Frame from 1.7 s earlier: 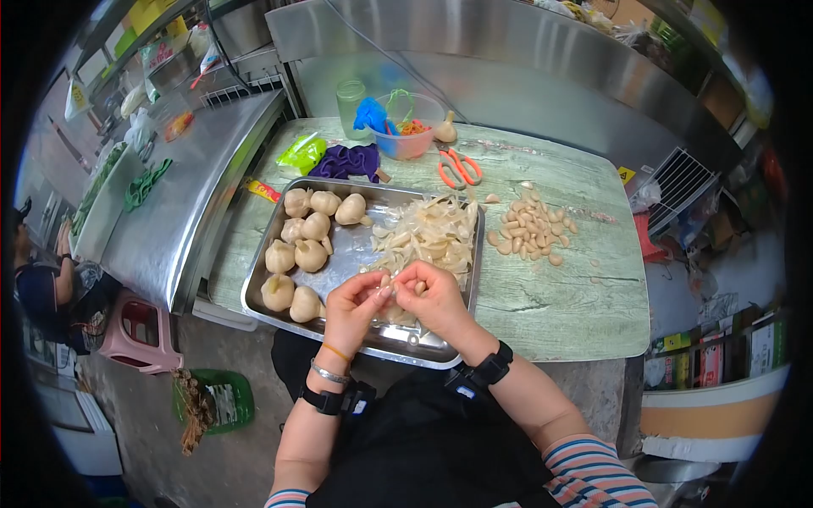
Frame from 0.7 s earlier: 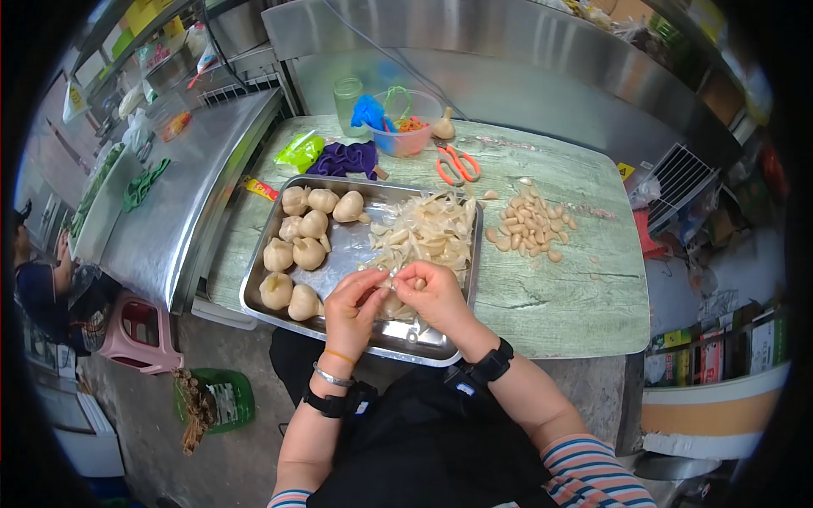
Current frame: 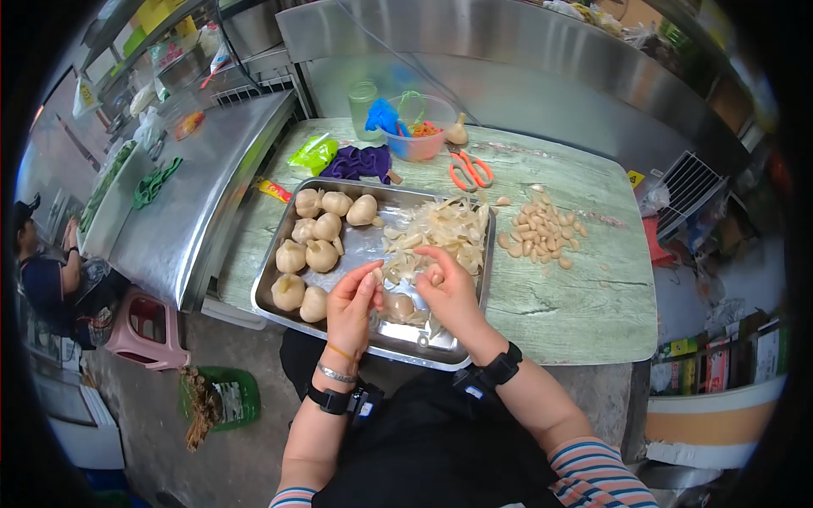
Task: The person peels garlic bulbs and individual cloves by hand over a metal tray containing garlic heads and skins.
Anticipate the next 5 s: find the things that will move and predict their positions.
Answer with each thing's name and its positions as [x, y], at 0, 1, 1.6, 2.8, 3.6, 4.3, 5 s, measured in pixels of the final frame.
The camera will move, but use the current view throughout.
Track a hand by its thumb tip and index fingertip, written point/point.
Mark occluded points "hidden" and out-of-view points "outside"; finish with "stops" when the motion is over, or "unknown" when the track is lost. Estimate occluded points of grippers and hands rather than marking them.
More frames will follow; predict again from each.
partly broken garlic bulb: [399, 307] [399, 307] [403, 315] [396, 298] [393, 288] [405, 284] [396, 287]
garlic clove: [379, 276] [454, 274] hidden hidden hidden hidden hidden
left hand: [371, 274]/[379, 262] [401, 312]/[402, 290] [402, 310]/[394, 293] [385, 281]/[387, 278] [383, 286]/[381, 273] [398, 286]/[393, 284] [374, 272]/[387, 277]
right hand: [419, 268]/[418, 260] [465, 243]/[453, 253] [585, 180]/[569, 178] [394, 313]/[386, 277] [394, 301]/[387, 268] [412, 301]/[394, 257] [406, 301]/[391, 260]

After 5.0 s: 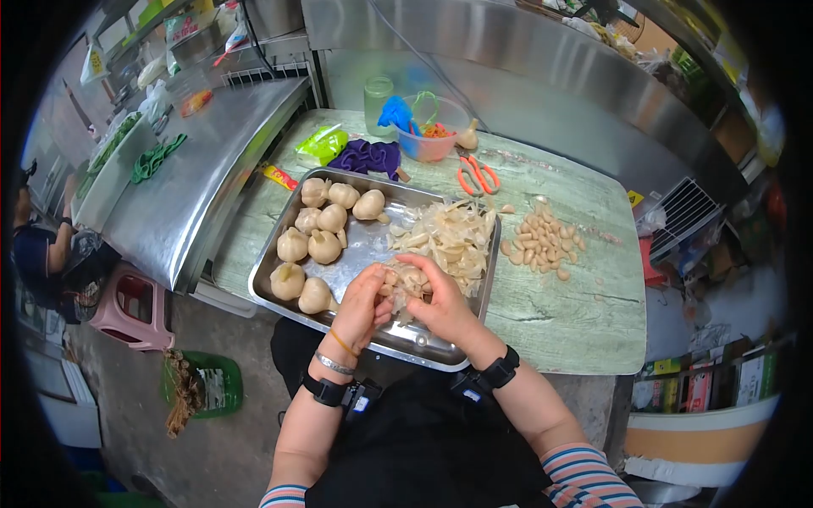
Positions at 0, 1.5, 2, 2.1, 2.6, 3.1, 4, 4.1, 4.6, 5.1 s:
partly broken garlic bulb: [405, 284] [415, 287] [410, 314] [410, 314] [410, 314] [410, 314] [410, 314] [410, 314] [410, 314] [387, 304]
garlic clove: hidden [368, 265] [399, 282] [400, 282] [430, 273] [412, 279] [404, 288] [402, 285] [412, 285] [439, 285]
left hand: [381, 267]/[394, 273] [354, 262]/[370, 248] [391, 275]/[401, 276] [391, 275]/[399, 279] [373, 264]/[382, 266] [397, 281]/[402, 260] [394, 281]/[395, 278] [392, 278]/[393, 277] [403, 286]/[401, 283] [376, 298]/[381, 284]
right hand: [411, 299]/[399, 257] [413, 296]/[407, 266] [402, 294]/[403, 270] [402, 294]/[400, 270] [427, 267]/[421, 257] [407, 290]/[412, 271] [400, 299]/[407, 278] [399, 296]/[405, 278] [416, 276]/[408, 277] [437, 257]/[427, 263]

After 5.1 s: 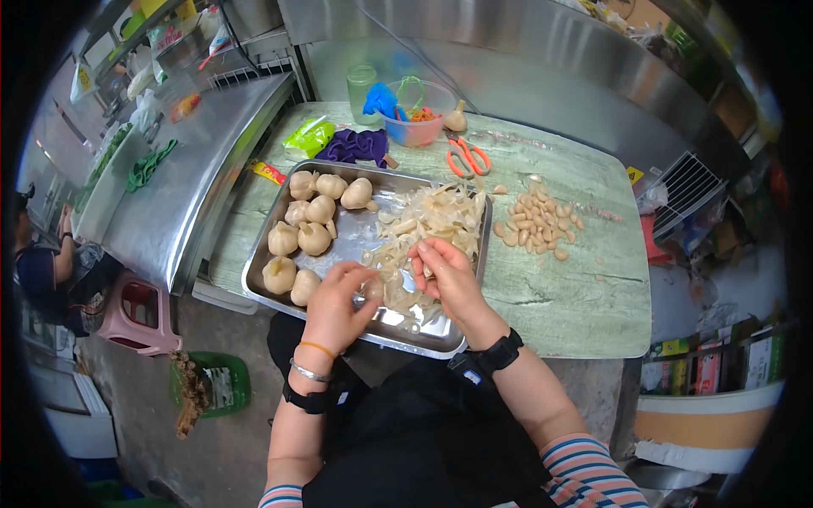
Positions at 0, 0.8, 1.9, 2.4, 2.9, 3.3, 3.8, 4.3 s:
partly broken garlic bulb: [371, 292] [387, 268] [406, 262] hidden hidden hidden [403, 283] hidden
garlic clove: hidden hidden [365, 266] [383, 271] [394, 275] [397, 276] [382, 269] [386, 274]
left hand: [364, 287]/[367, 272] [383, 272]/[376, 257] [350, 253]/[365, 254] [380, 264]/[386, 257] [393, 269]/[398, 248] [393, 272]/[398, 261] [376, 264]/[374, 256] [378, 264]/[380, 260]
right hand: [425, 242]/[415, 249] [385, 288]/[396, 250] [406, 255]/[403, 246] [391, 275]/[389, 272] [402, 272]/[400, 278] [402, 277]/[404, 279] [415, 265]/[413, 266] [395, 279]/[395, 278]

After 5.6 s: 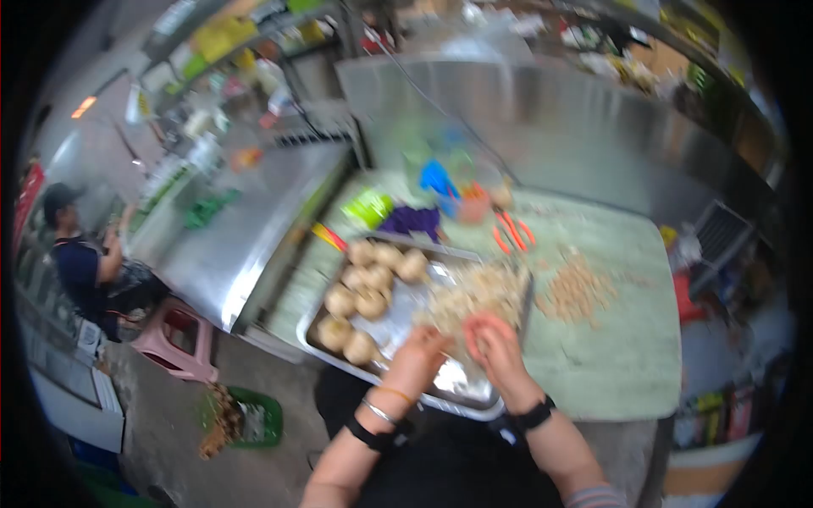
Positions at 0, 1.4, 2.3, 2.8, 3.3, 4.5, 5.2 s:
partly broken garlic bulb: hidden [442, 345] [441, 341] [440, 346] [443, 342] [464, 337] [445, 363]
garlic clove: hidden hidden hidden hidden hidden [407, 328] [439, 334]
left hand: [443, 355]/[450, 337] [434, 336]/[439, 326] [437, 335]/[434, 329] [423, 337]/[428, 328] [434, 344]/[433, 343] [404, 328]/[398, 313] [434, 337]/[433, 325]
right hand: [479, 326]/[467, 321] [456, 327]/[449, 312] [445, 339]/[440, 316] [449, 329]/[437, 317] [452, 328]/[442, 315] [470, 313]/[469, 296] [444, 337]/[444, 326]

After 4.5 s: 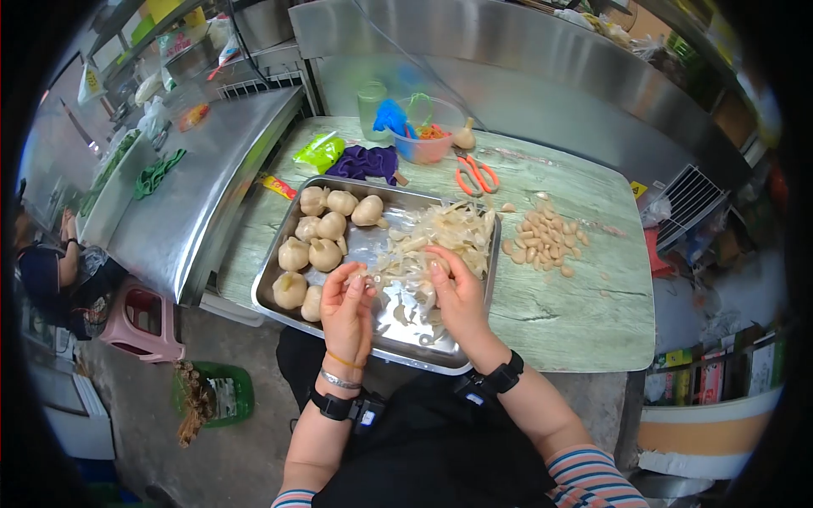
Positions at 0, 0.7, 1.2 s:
partly broken garlic bulb: [428, 287] [409, 316] [409, 316]
garlic clove: [365, 279] [401, 284] [403, 287]
left hand: [362, 280]/[354, 263] [395, 288]/[394, 275] [400, 289]/[400, 278]
right hand: [433, 260]/[432, 241] [407, 288]/[406, 275] [409, 284]/[407, 286]

